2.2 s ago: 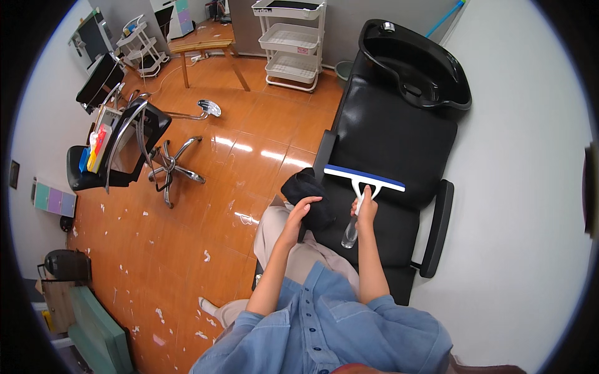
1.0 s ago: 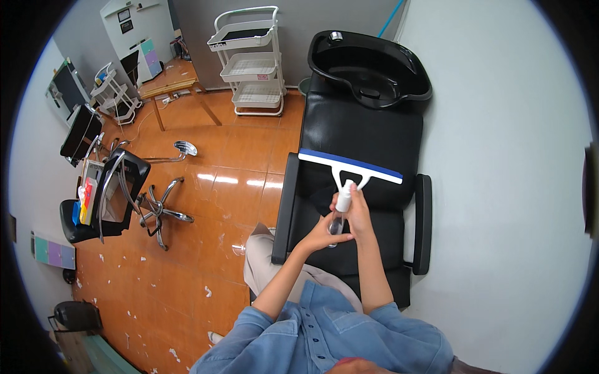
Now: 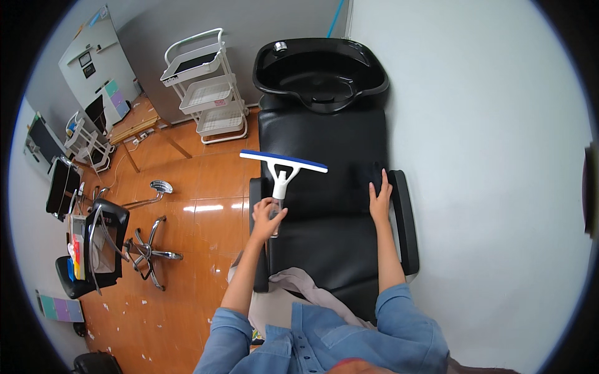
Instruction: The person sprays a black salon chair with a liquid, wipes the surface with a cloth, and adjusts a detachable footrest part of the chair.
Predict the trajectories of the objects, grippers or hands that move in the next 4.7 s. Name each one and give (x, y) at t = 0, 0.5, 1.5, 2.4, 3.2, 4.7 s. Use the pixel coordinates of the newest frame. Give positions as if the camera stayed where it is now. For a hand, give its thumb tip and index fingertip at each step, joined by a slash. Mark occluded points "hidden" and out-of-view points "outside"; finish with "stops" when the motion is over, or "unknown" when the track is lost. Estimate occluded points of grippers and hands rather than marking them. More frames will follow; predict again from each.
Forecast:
white and blue squeegee with clear spray bottle: (280, 186) (275, 184) (271, 185) (270, 184) (255, 183) (260, 183)
black cloth: (369, 179) (378, 172) (377, 179) (375, 181) (286, 178) (314, 189)
left hand: (286, 212)/(279, 211) (281, 206)/(273, 208) (278, 206)/(271, 209) (279, 205)/(271, 209) (270, 199)/(265, 204) (274, 201)/(268, 207)
right hand: (372, 184)/(385, 170) (372, 185)/(378, 166) (369, 189)/(378, 175) (371, 193)/(379, 178) (279, 193)/(279, 174) (310, 206)/(306, 192)

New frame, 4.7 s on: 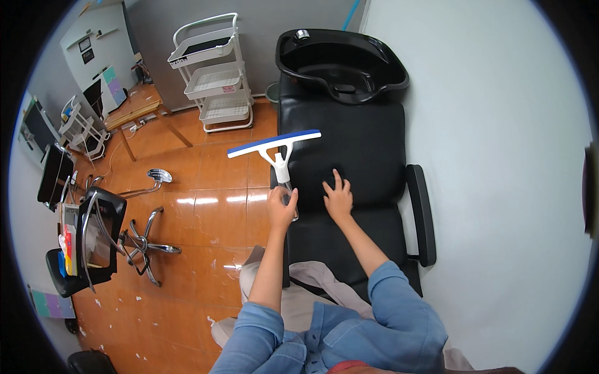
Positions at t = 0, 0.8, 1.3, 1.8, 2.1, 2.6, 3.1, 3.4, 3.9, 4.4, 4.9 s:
white and blue squeegee with clear spray bottle: (282, 170) (291, 173) (293, 175) (272, 176) (276, 178) (287, 186) (255, 140) (252, 127) (297, 146) (272, 176) (221, 251)
black cloth: (332, 180) (343, 205) (396, 202) (329, 178) (311, 153) (303, 115) (324, 120) (317, 117) (350, 164) (255, 192) (166, 238)
left hand: (295, 190)/(289, 197) (301, 195)/(292, 199) (302, 200)/(293, 203) (291, 196)/(285, 202) (295, 196)/(289, 202) (301, 203)/(294, 206) (267, 157)/(263, 162) (265, 144)/(263, 148) (301, 170)/(300, 171) (261, 212)/(270, 204) (171, 264)/(184, 240)
right hand: (327, 198)/(324, 183) (336, 218)/(335, 211) (388, 210)/(396, 199) (317, 195)/(318, 180) (301, 167)/(302, 153) (294, 128)/(298, 113) (313, 128)/(320, 116) (305, 129)/(310, 115) (337, 170)/(349, 159) (277, 189)/(269, 178) (195, 250)/(202, 240)

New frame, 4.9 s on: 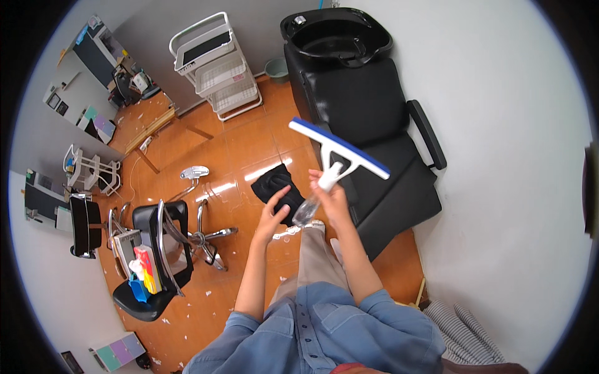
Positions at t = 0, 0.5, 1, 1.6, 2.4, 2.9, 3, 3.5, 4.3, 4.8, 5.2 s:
white and blue squeegee with clear spray bottle: (329, 177) (358, 193) (366, 178) (366, 195) (353, 165) (363, 202) (362, 197) (357, 168) (331, 186) (307, 214) (304, 222)
black cloth: (277, 192) (257, 215) (289, 217) (328, 225) (320, 219) (322, 220) (322, 220) (328, 208) (357, 194) (334, 162) (323, 156)
left hand: (290, 206)/(289, 188) (247, 216)/(259, 207) (277, 221)/(289, 210) (318, 227)/(329, 217) (310, 221)/(320, 211) (311, 221)/(323, 211) (311, 220)/(323, 210) (330, 210)/(334, 201) (358, 202)/(354, 200) (338, 209)/(329, 207) (331, 216)/(326, 215)
right hand: (313, 182)/(311, 178) (365, 186)/(350, 200) (368, 161)/(362, 184) (360, 179)/(364, 198) (348, 145)/(351, 165) (358, 184)/(360, 204) (355, 179)/(358, 200) (356, 147)/(353, 171) (355, 188)/(352, 180) (338, 164)/(332, 150) (327, 171)/(321, 157)

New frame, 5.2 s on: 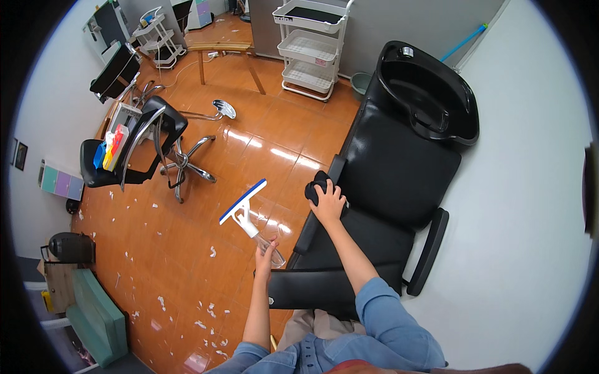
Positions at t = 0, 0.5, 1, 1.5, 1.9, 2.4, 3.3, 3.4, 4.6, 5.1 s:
white and blue squeegee with clear spray bottle: (248, 225) (252, 227) (267, 224) (259, 229) (267, 223) (260, 227) (269, 256) (271, 257) (409, 309) (416, 292)
black cloth: (319, 188) (306, 219) (330, 164) (301, 229) (323, 179) (331, 164) (291, 257) (292, 259) (363, 278) (382, 277)
left hand: (273, 242)/(272, 238) (277, 240)/(276, 238) (293, 239)/(292, 236) (286, 242)/(285, 239) (293, 238)/(291, 235) (287, 242)/(285, 240) (284, 288)/(288, 279) (287, 291)/(292, 282) (362, 285)/(370, 280) (377, 280)/(385, 280)
right hand: (311, 204)/(316, 187) (305, 235)/(305, 221) (325, 174)/(329, 161) (299, 244)/(300, 230) (319, 191)/(322, 178) (325, 175)/(331, 161) (290, 266)/(296, 252) (293, 267)/(296, 253) (428, 302)/(408, 306) (429, 287)/(412, 291)

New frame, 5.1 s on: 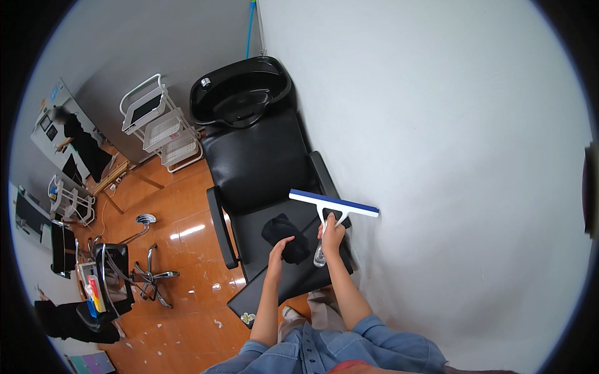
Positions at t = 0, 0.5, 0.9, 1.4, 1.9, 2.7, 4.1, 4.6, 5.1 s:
white and blue squeegee with clear spray bottle: (327, 225) (304, 236) (264, 241) (265, 232) (265, 200) (264, 193) (265, 200) (257, 215) (252, 250)
black cloth: (285, 237) (281, 241) (279, 258) (294, 239) (332, 196) (312, 158) (317, 165) (336, 201) (324, 247)
left hand: (282, 242)/(293, 238) (297, 263)/(295, 250) (287, 273)/(285, 261) (291, 267)/(289, 243) (288, 225)/(286, 211) (284, 216)/(282, 209) (282, 225)/(280, 218) (274, 239)/(272, 232) (256, 267)/(260, 264)
right hand: (332, 213)/(322, 227) (308, 218)/(298, 235) (276, 247)/(281, 238) (291, 246)/(306, 230) (321, 207)/(332, 192) (308, 171)/(312, 154) (314, 179)/(316, 164) (328, 216)/(331, 198) (319, 251)/(329, 241)

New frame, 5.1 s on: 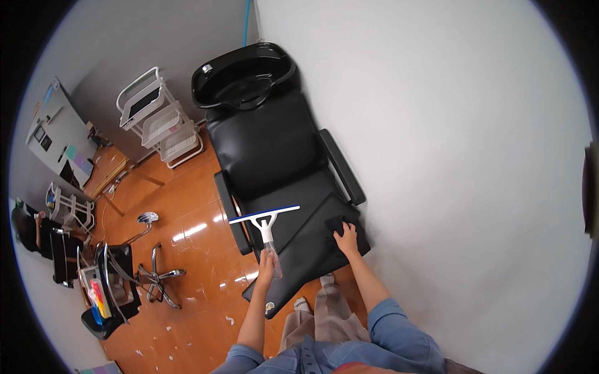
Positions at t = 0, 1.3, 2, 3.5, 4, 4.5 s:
black cloth: (340, 225) (287, 220) stops
black padded footrest board with sticker: (304, 255) (304, 255) (305, 256) (277, 222) (276, 197) (277, 188)
left hand: (272, 251)/(275, 249) (269, 278)/(266, 274) (274, 301)/(268, 303) (228, 262)/(234, 253) (253, 218)/(256, 215) (258, 205)/(259, 205)
right hand: (334, 231)/(343, 220) (303, 257)/(305, 254) (297, 276)/(305, 276) (324, 223)/(316, 220) (308, 192)/(302, 192) (302, 183)/(297, 184)

